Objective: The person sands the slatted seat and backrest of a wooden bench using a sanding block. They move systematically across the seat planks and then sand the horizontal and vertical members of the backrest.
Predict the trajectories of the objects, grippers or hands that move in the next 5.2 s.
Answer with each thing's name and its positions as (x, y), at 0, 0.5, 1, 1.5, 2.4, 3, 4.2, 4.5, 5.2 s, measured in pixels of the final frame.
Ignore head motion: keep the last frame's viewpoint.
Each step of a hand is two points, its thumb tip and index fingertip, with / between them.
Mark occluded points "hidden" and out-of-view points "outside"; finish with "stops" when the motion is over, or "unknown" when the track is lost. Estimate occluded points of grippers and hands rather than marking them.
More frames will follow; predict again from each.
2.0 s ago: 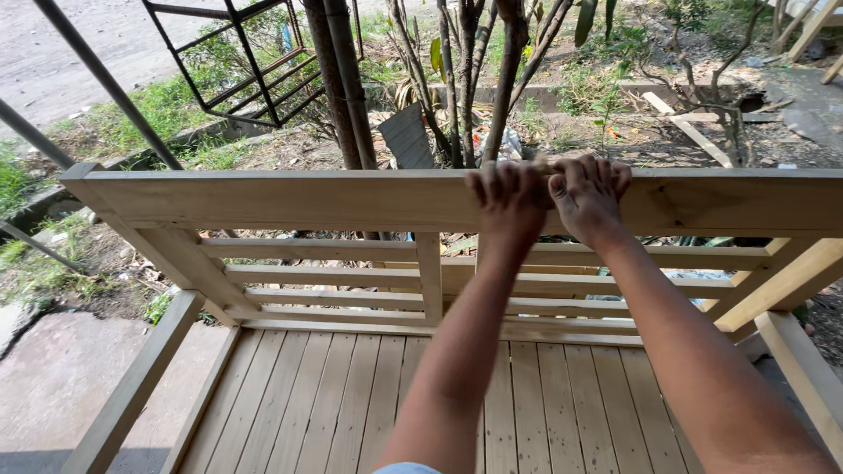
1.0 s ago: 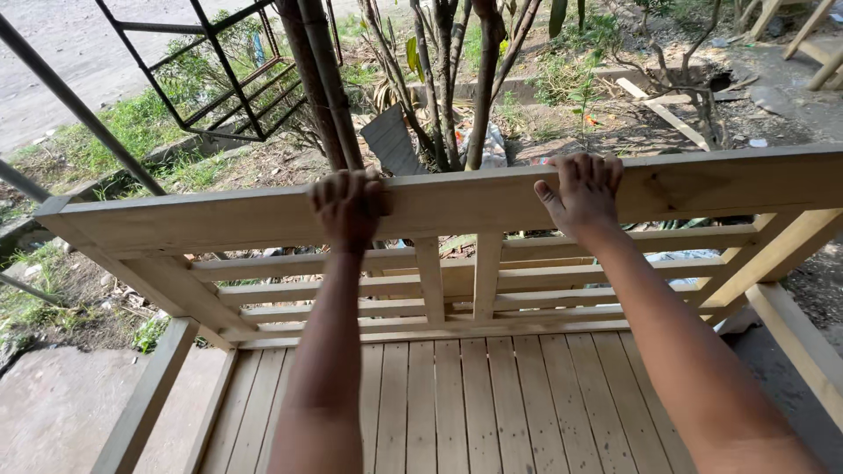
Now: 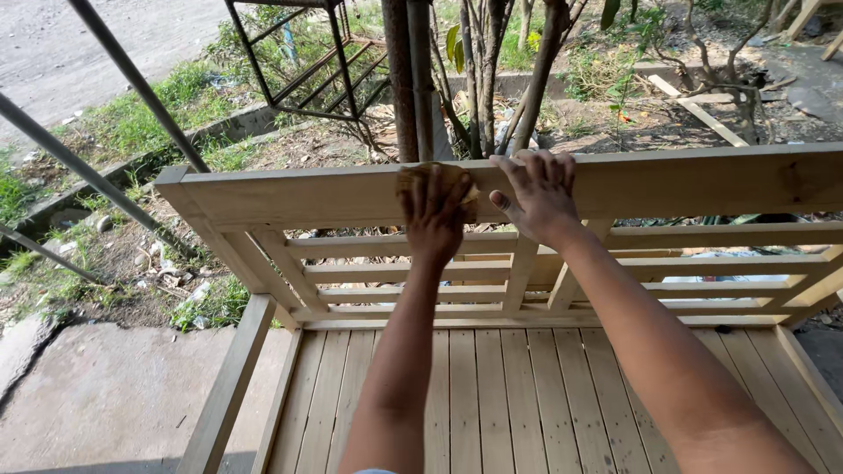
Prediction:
folded brown sandpaper: (436, 188) (386, 190) (356, 195) (328, 201) (288, 200) (407, 204) (434, 202) (439, 202) (341, 245)
left hand: (454, 194)/(449, 164) (417, 179)/(397, 146) (383, 180)/(355, 148) (332, 177)/(293, 157) (290, 166)/(237, 164) (415, 173)/(361, 166) (451, 167)/(390, 169) (468, 161)/(404, 174) (365, 229)/(330, 214)
right hand: (488, 200)/(495, 160) (439, 209)/(445, 159) (414, 220)/(421, 157) (422, 227)/(430, 161) (419, 238)/(421, 163) (478, 212)/(439, 160) (575, 212)/(575, 150) (594, 207)/(581, 153) (493, 258)/(479, 229)

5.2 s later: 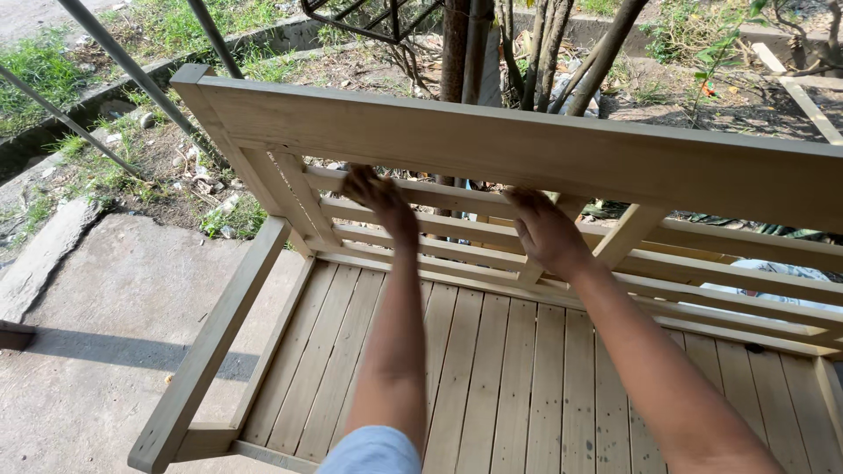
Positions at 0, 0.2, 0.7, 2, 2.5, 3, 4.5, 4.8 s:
folded brown sandpaper: (361, 183) (455, 197) (426, 195) (488, 204) (508, 210) (520, 239) (517, 267) (528, 228)
left hand: (388, 171)/(354, 147) (479, 187)/(453, 159) (452, 196)/(450, 169) (513, 214)/(516, 191) (534, 227)/(535, 198) (532, 247)/(540, 227) (538, 279)/(531, 259) (547, 244)/(546, 229)
right hand: (518, 225)/(510, 191) (496, 216)/(496, 177) (504, 220)/(497, 184) (591, 243)/(590, 215) (699, 253)/(727, 212) (620, 255)/(643, 209) (656, 264)/(662, 215) (650, 263)/(663, 216)

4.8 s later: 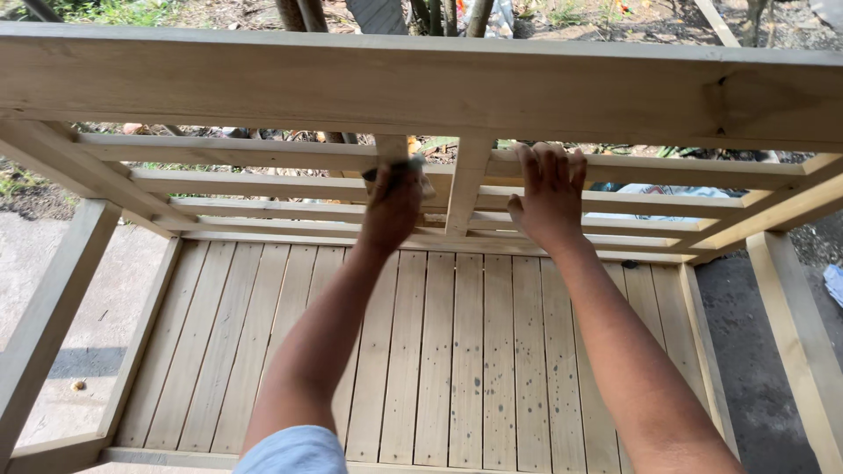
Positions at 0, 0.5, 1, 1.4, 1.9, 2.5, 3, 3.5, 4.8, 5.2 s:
folded brown sandpaper: (395, 176) (453, 180) (460, 174) (453, 191) (453, 178) (436, 190) (588, 170) (495, 161) (525, 167) (670, 170)
left hand: (417, 191)/(415, 175) (454, 172)/(470, 172) (461, 187)/(473, 179) (460, 188)/(472, 185) (455, 190)/(471, 193) (445, 192)/(440, 179) (607, 182)/(616, 158) (535, 149)/(531, 154) (546, 204)/(561, 153) (665, 224)/(712, 168)
right hand: (519, 198)/(520, 147) (514, 204)/(526, 148) (514, 212)/(530, 155) (514, 215)/(533, 153) (513, 214)/(528, 151) (502, 219)/(506, 152) (688, 195)/(705, 152) (730, 190)/(758, 161) (752, 160)/(730, 164) (755, 158)/(731, 160)

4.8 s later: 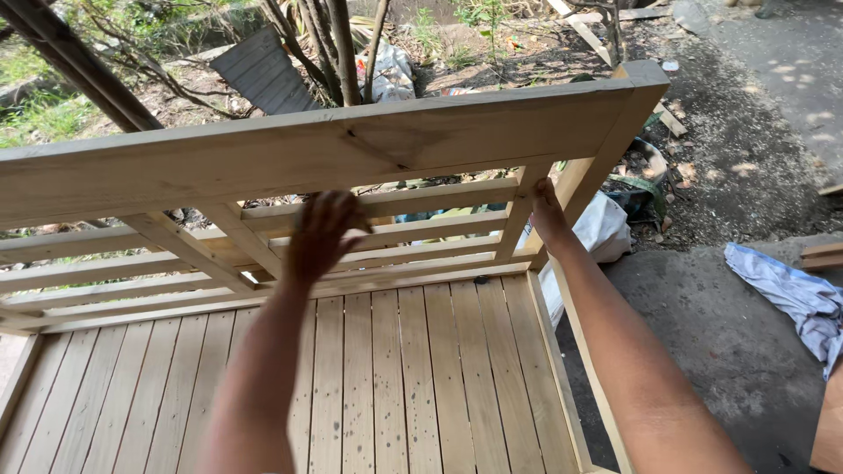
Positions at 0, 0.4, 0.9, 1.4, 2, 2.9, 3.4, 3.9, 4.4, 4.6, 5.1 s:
folded brown sandpaper: (335, 213) (459, 195) (338, 210) (389, 200) (342, 240) (400, 236) (301, 279) (366, 244) (385, 239) (368, 243) (506, 260)
left hand: (371, 242)/(360, 196) (476, 242)/(485, 188) (372, 247)/(380, 211) (391, 198)/(432, 194) (361, 255)/(358, 227) (423, 231)/(435, 214) (309, 285)/(281, 258) (376, 225)/(324, 219) (389, 220)/(355, 210) (381, 231)/(333, 213) (525, 264)/(507, 231)
right hand: (533, 174)/(522, 179) (534, 172)/(522, 176) (533, 171)/(523, 169) (522, 191)/(518, 183) (519, 200)/(518, 182) (530, 286)/(537, 270) (580, 352)/(612, 310) (569, 334)/(585, 291) (557, 340)/(573, 295) (550, 343)/(568, 299) (573, 381)/(605, 345)

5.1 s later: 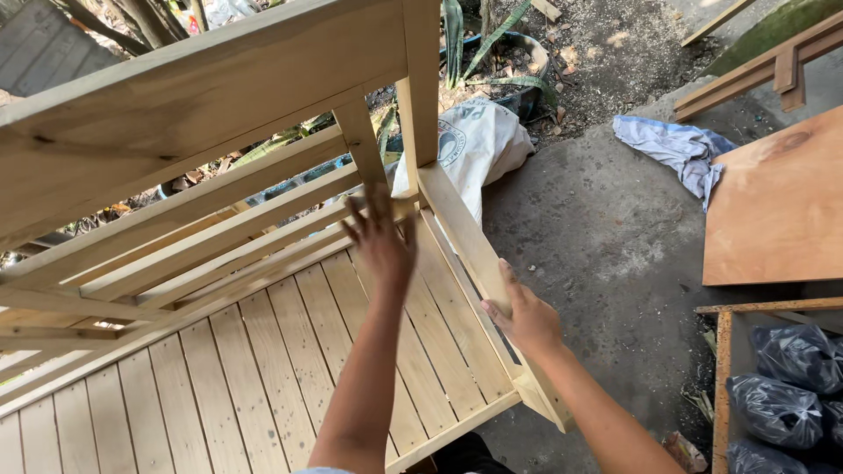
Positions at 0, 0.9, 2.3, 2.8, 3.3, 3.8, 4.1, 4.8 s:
folded brown sandpaper: (385, 211) (445, 225) (487, 253) (463, 213) (479, 256) (464, 247) (450, 216) (418, 197)
left hand: (405, 209)/(375, 181) (411, 204)/(411, 189) (502, 269)/(494, 233) (478, 222)/(476, 189) (502, 276)/(464, 248) (504, 268)/(464, 250) (482, 224)/(431, 206) (439, 179)/(435, 174)
right hand: (486, 305)/(507, 260) (478, 271)/(501, 247) (541, 288)/(531, 281) (536, 330)/(538, 319) (534, 324)/(538, 317) (515, 317)/(514, 307) (516, 319)/(514, 305) (513, 318)/(521, 286)

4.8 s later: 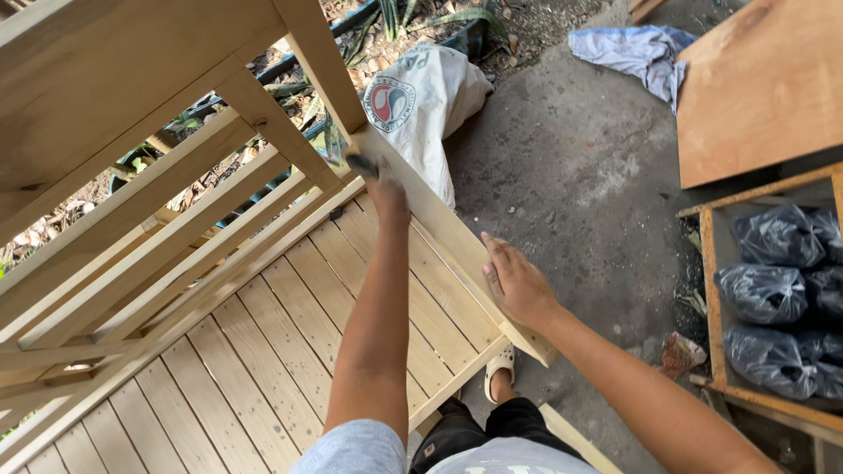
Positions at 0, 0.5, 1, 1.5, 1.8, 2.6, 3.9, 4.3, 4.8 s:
folded brown sandpaper: (365, 166) (375, 182) (448, 259) (441, 248) (469, 280) (532, 328) (522, 313) (531, 315) (515, 317)
left hand: (380, 142)/(377, 137) (346, 159)/(370, 142) (429, 240)/(457, 228) (428, 251)/(461, 233) (433, 251)/(469, 237) (539, 319)/(504, 293) (529, 302)/(516, 285) (552, 305)/(519, 277) (531, 316)/(529, 298)
right hand: (486, 267)/(489, 233) (480, 266)/(480, 228) (488, 262)/(492, 224) (504, 285)/(511, 247) (508, 288)/(515, 250) (526, 281)/(516, 260) (529, 286)/(515, 263) (535, 288)/(524, 269) (548, 299)/(543, 281)

